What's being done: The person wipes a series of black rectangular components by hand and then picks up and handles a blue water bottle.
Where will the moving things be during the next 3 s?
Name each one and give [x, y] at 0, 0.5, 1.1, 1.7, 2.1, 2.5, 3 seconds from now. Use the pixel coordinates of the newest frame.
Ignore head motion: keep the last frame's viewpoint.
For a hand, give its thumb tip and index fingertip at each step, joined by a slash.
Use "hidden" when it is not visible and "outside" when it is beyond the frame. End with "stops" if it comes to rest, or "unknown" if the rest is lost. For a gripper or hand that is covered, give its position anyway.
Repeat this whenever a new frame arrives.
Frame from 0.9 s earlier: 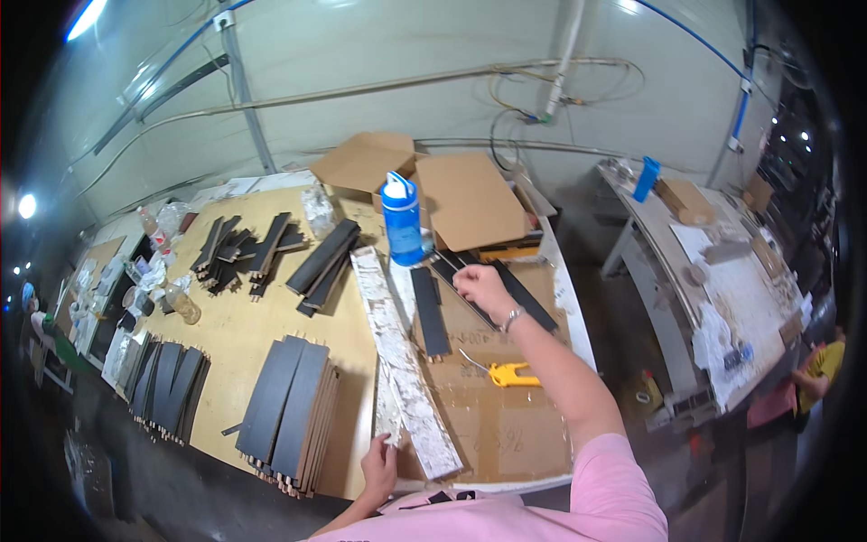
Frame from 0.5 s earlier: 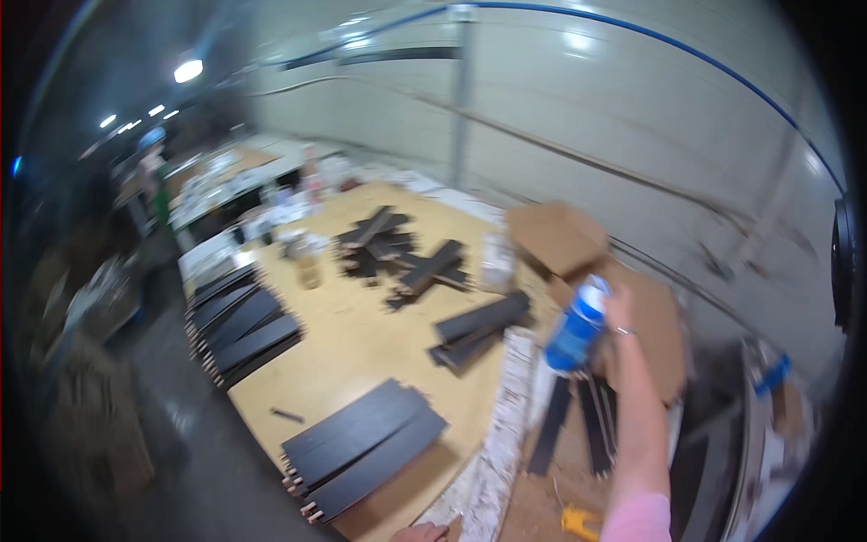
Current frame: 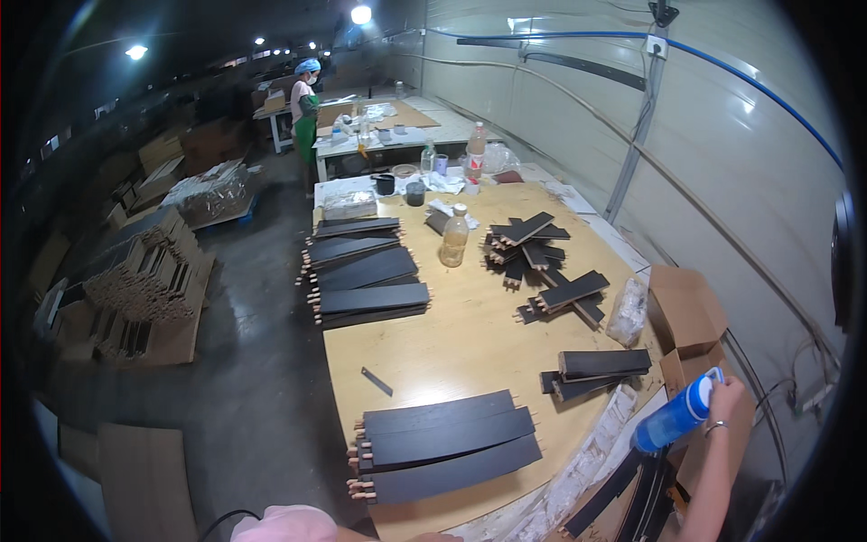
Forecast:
blue water bottle with white lid: [676, 416] [615, 535] outside outside outside outside outside
left hand: outside outside/[548, 512] outside outside outside outside outside
right hand: [716, 381]/[716, 387] [678, 503]/[683, 502] outside outside outside outside outside

